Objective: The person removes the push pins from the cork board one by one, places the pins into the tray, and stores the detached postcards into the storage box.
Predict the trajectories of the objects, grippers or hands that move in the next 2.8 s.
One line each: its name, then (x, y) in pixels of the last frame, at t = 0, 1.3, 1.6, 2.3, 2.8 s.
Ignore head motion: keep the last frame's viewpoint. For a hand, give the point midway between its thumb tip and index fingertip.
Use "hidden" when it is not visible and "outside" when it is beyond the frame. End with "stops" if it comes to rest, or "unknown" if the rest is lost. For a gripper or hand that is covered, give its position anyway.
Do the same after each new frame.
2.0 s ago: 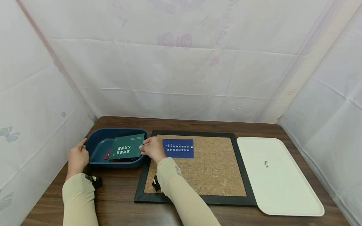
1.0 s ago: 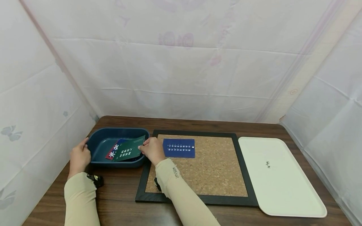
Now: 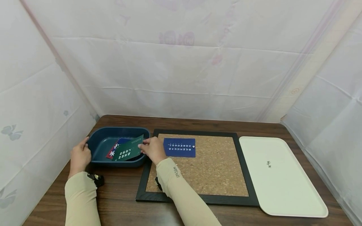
green postcard: (129, 149) (124, 155) stops

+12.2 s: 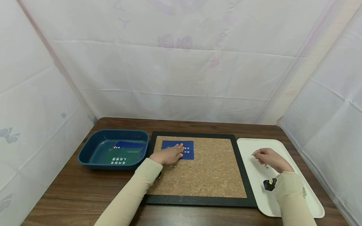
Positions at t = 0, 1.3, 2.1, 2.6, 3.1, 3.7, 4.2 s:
small metal push pin: (252, 154) (264, 163) (263, 162) (263, 163) (263, 163) (263, 163) hidden
right hand: (250, 157) (263, 165) (263, 165) (263, 164) (259, 158) (247, 148) (232, 142)

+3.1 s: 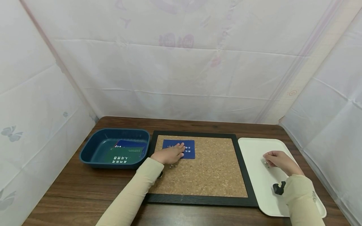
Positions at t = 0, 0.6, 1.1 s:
right hand: (261, 158) (248, 147) (233, 142)

